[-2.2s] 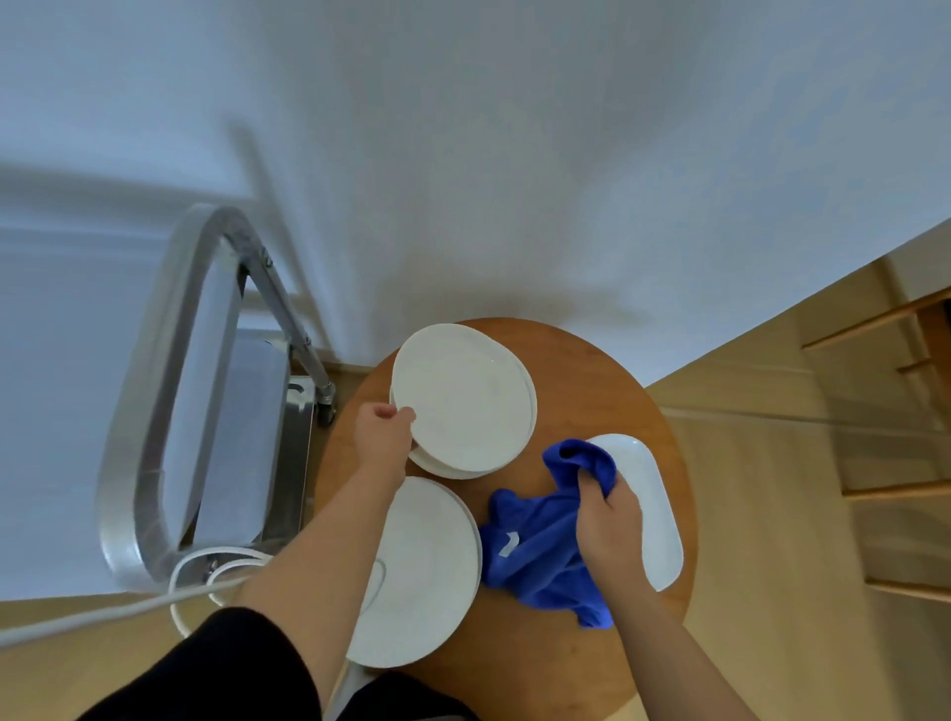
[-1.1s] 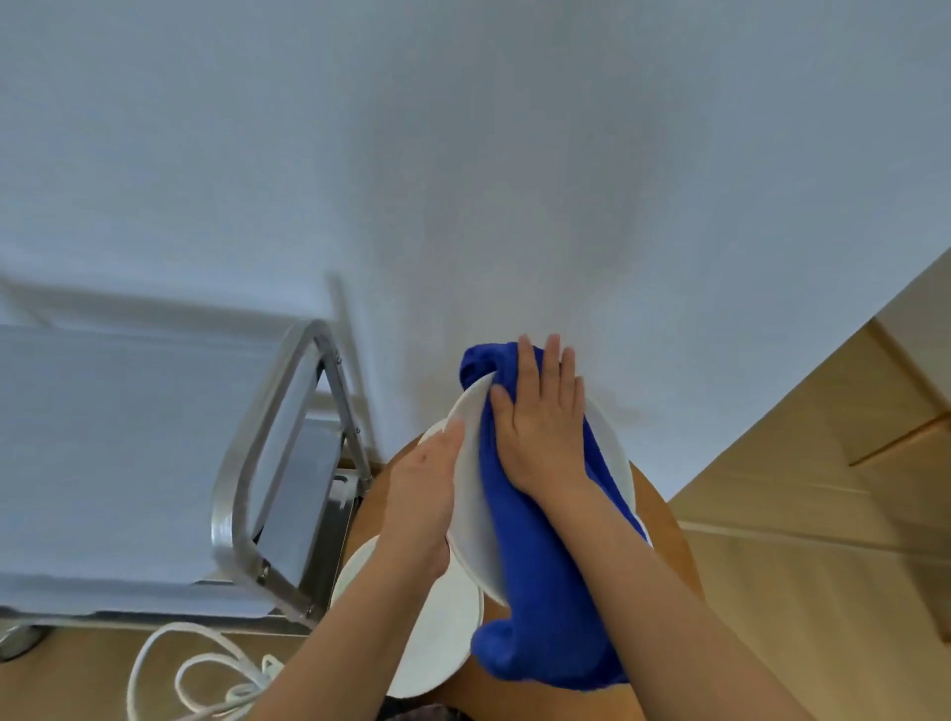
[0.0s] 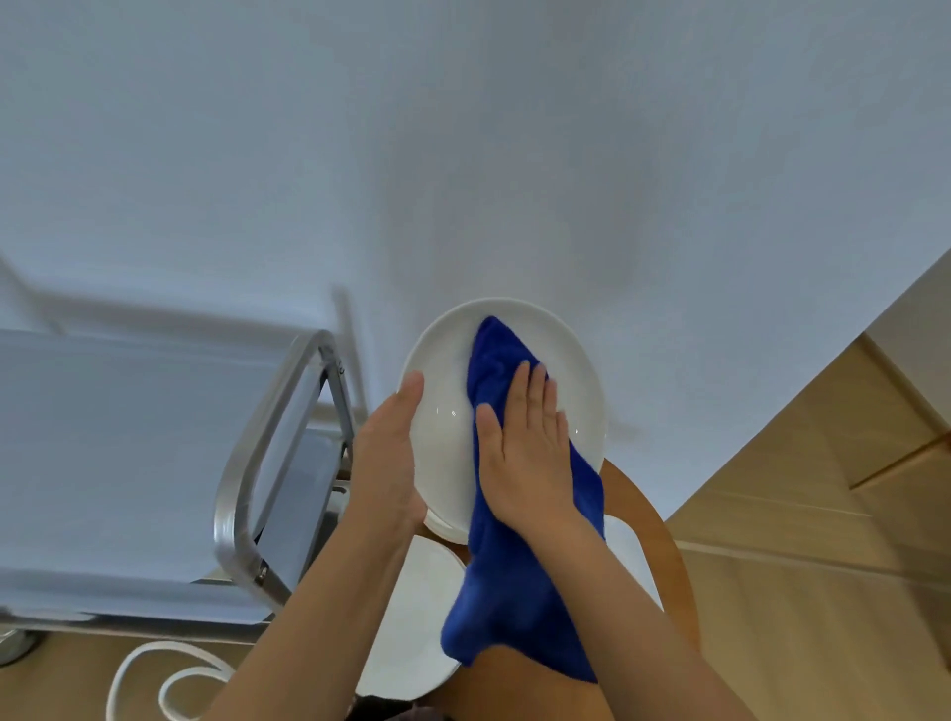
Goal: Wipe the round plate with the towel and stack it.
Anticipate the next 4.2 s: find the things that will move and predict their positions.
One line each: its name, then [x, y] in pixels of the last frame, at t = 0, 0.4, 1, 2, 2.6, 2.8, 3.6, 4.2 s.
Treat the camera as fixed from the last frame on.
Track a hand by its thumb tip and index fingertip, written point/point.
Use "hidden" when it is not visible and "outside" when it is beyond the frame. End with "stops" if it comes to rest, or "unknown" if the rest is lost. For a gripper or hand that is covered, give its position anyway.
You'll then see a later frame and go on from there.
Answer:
blue towel: [513, 550] [520, 545] [537, 574] [583, 495] [471, 595] [534, 559] [592, 431] [521, 523]
round white plate: [502, 419] [481, 420] [474, 402] [467, 453] [483, 422] [495, 406] [465, 438] [474, 380]
left hand: [420, 374]/[447, 380] [399, 368]/[433, 384] [443, 388]/[434, 366] [370, 400]/[403, 405] [416, 363]/[447, 387] [398, 356]/[412, 367] [431, 335]/[434, 406] [355, 336]/[395, 369]
right hand: [486, 405]/[526, 359] [372, 505]/[386, 419] [520, 473]/[497, 490] [579, 445]/[579, 398] [469, 557]/[449, 495] [507, 457]/[525, 425] [468, 363]/[466, 296] [560, 365]/[572, 338]

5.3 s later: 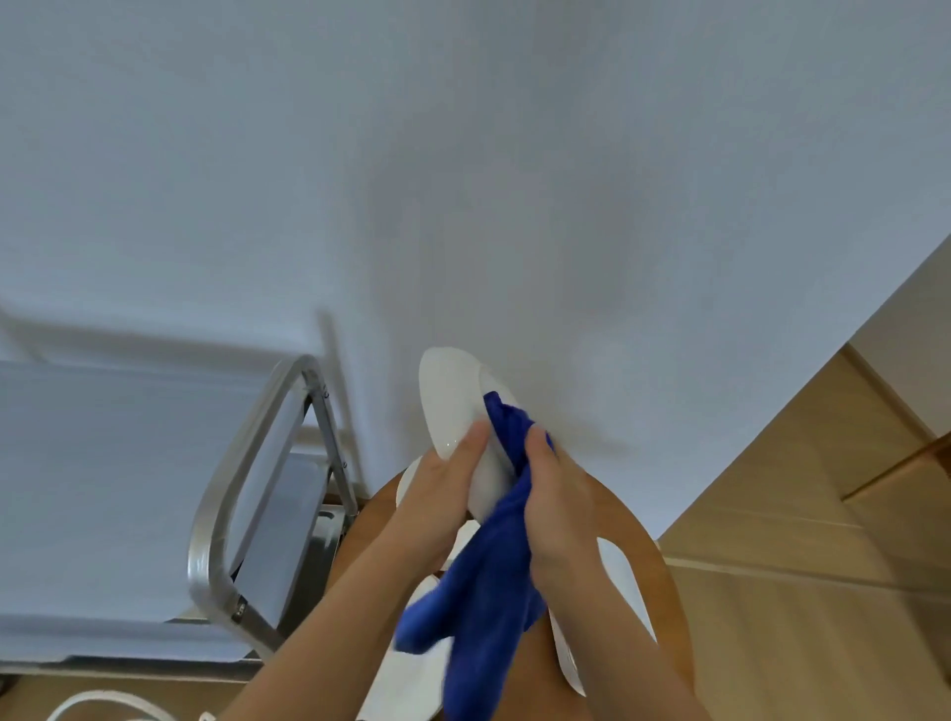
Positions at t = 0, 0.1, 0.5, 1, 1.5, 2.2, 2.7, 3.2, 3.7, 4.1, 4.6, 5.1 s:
blue towel: [490, 572] [485, 583] [513, 565] [452, 550] [533, 555] [540, 581] [495, 576] [507, 559] [516, 604] [532, 601] [474, 625] [477, 639]
round white plate: [468, 424] [481, 431] [462, 438] [427, 395] [438, 427] [468, 467] [467, 494] [481, 478] [438, 503] [381, 584] [383, 637] [387, 652]
left hand: [487, 419]/[506, 420] [485, 425]/[495, 424] [471, 409]/[501, 408] [399, 370]/[429, 375] [371, 398]/[413, 397] [432, 448]/[442, 451] [421, 450]/[456, 452] [400, 441]/[436, 443] [362, 455]/[413, 457] [323, 547]/[352, 545] [332, 610]/[344, 610] [341, 642]/[329, 637]
right hand: [525, 427]/[505, 438] [565, 417]/[540, 429] [503, 382]/[493, 355] [460, 483]/[477, 430] [534, 430]/[524, 418] [424, 510]/[419, 462] [486, 387]/[541, 355] [400, 456]/[396, 439] [447, 557]/[460, 577] [529, 518]/[527, 531] [496, 569]/[488, 588] [501, 582]/[491, 600]

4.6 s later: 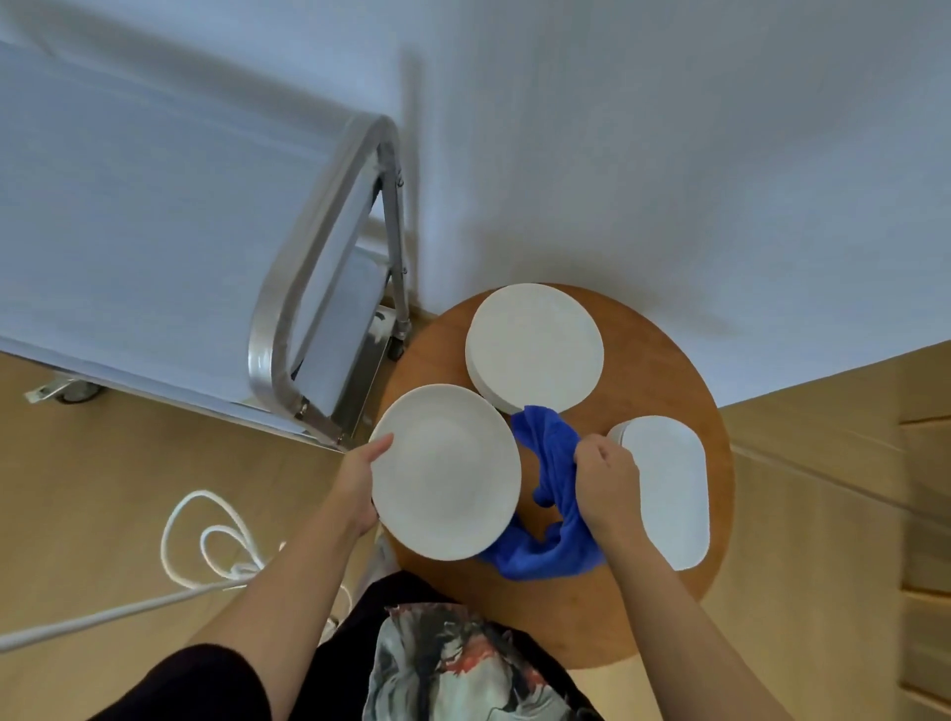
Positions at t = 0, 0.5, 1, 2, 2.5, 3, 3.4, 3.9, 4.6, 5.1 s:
blue towel: [553, 498] [549, 507] [537, 489] [611, 435] [684, 438] [716, 443] [701, 459] [768, 523] [598, 476] [671, 550]
round white plate: [535, 346] [535, 346] [535, 346] [542, 327] [611, 335] [672, 400] [675, 345] [635, 360] [655, 340] [683, 331]
left hand: [395, 435]/[406, 435] [398, 459]/[385, 449] [440, 395]/[428, 392] [484, 326]/[481, 334] [531, 278]/[546, 286] [602, 303]/[651, 323] [555, 250]/[602, 292] [551, 248]/[572, 265] [592, 236]/[585, 248] [555, 226]/[614, 227]
right hand: [586, 448]/[579, 469] [583, 458]/[573, 476] [523, 424]/[558, 405] [681, 353]/[649, 370] [799, 253]/[787, 273] [641, 285]/[702, 236] [570, 344]/[578, 335] [789, 336]/[820, 329] [629, 413]/[646, 348] [892, 339]/[865, 337]

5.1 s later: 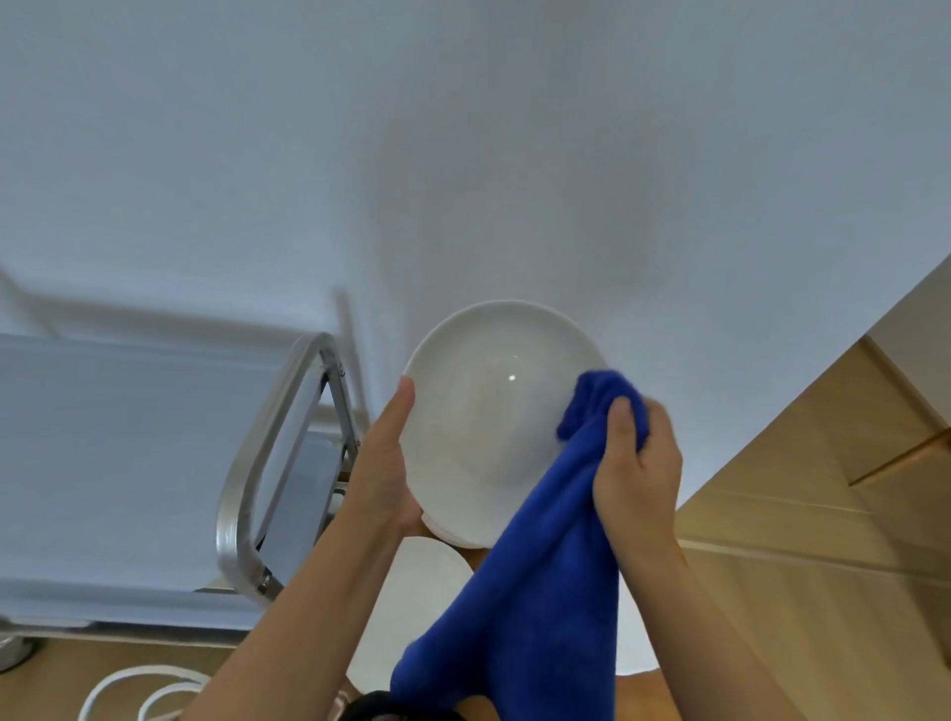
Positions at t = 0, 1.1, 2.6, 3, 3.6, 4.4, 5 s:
blue towel: [542, 580] [550, 559] [559, 538] [632, 548] [505, 573] [535, 590] [582, 481]
round white plate: [505, 422] [511, 386] [509, 354] [500, 438] [505, 379] [511, 429] [488, 491]
left hand: [409, 378]/[452, 372] [390, 364]/[404, 380] [373, 327]/[416, 344] [433, 337]/[486, 360] [515, 356]/[537, 380] [433, 362]/[399, 335] [430, 394]/[452, 414]
right hand: [614, 398]/[600, 401] [542, 445]/[555, 402] [597, 365]/[628, 328] [588, 405]/[603, 351] [549, 415]/[536, 406] [582, 441]/[562, 440] [535, 449]/[511, 410]

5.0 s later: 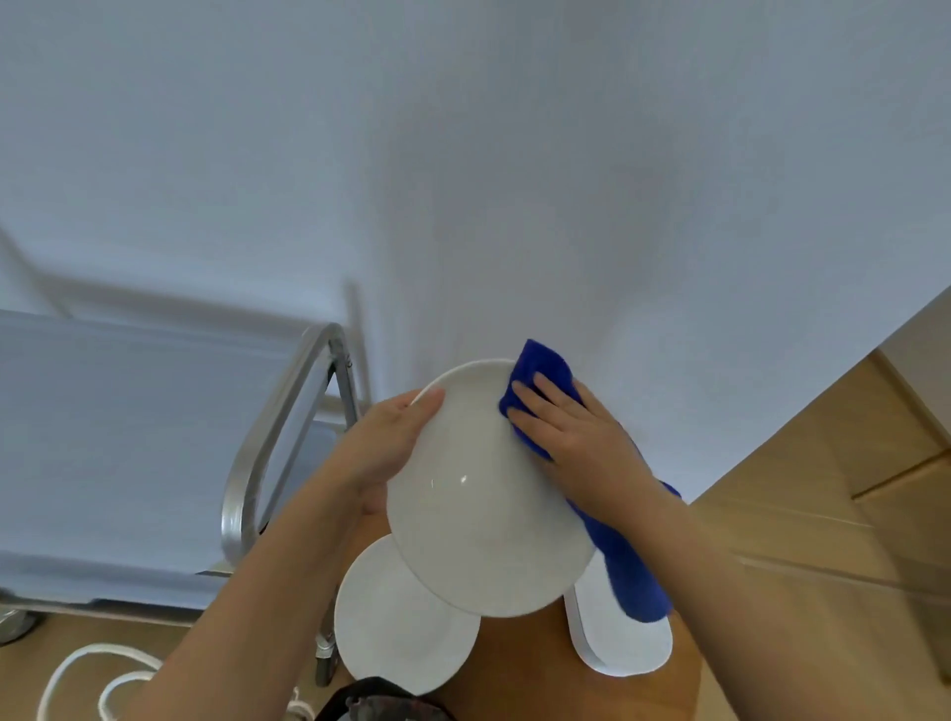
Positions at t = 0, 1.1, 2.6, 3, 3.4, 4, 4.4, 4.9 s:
blue towel: [587, 483] [488, 586] [524, 553] [538, 518] [509, 531] [546, 498] [517, 506] [514, 507]
round white plate: [493, 488] [484, 454] [409, 605] stops
left hand: [440, 389]/[460, 410] [389, 402]/[423, 417] [340, 580]/[347, 599] [390, 526]/[385, 525] [437, 491]/[420, 505] [511, 537]/[512, 520] [522, 489]/[515, 481] [517, 468]/[528, 476]
right hand: [541, 448]/[520, 408] [439, 497]/[428, 526] [541, 476]/[558, 512] [562, 436]/[567, 472] [499, 499]/[521, 493] [564, 424]/[568, 422] [573, 491]/[569, 504] [497, 475]/[546, 450]

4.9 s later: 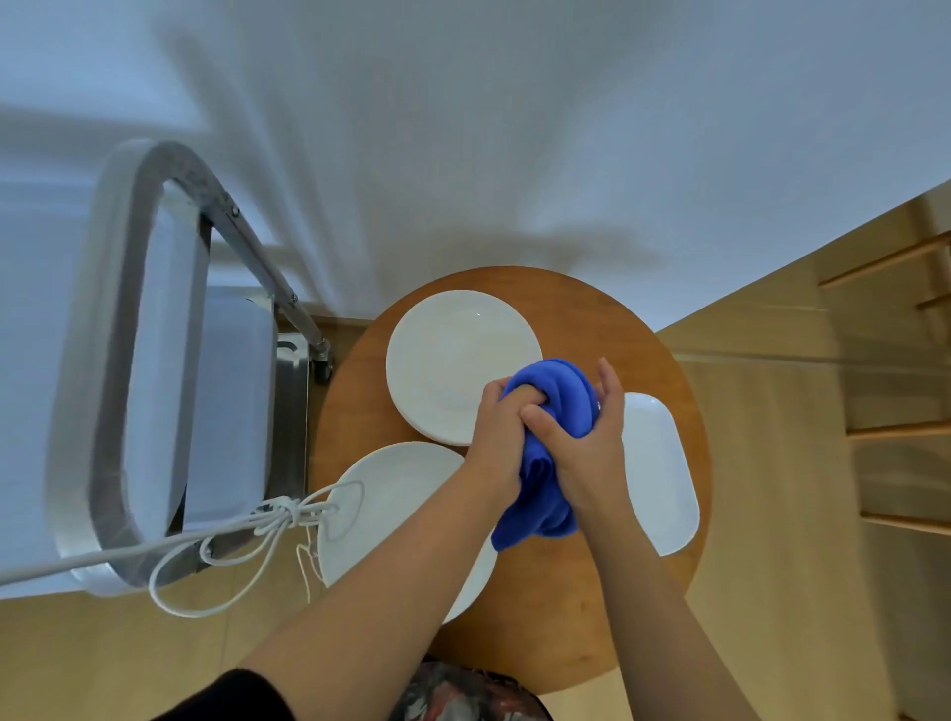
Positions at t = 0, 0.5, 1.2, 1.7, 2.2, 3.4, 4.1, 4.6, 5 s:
blue towel: [547, 446] [524, 448] [525, 429] [557, 418] [667, 450] [652, 643] [769, 564] [758, 528] [692, 697]
round white plate: [462, 364] [462, 364] [464, 371] [469, 370] [524, 349] [635, 404] [660, 448] [621, 391] [624, 398]
left hand: [548, 392]/[558, 390] [480, 350]/[477, 365] [399, 367]/[395, 380] [397, 358]/[403, 352] [411, 345]/[451, 327] [476, 462]/[613, 459] [611, 443]/[620, 377] [519, 445]/[541, 323] [536, 443]/[551, 348]
right hand: [518, 405]/[586, 352] [511, 392]/[538, 359] [511, 373]/[537, 363] [548, 362]/[567, 363] [670, 339]/[725, 313] [549, 534]/[534, 490] [694, 484]/[730, 400] [786, 441]/[810, 358] [681, 625]/[632, 579]

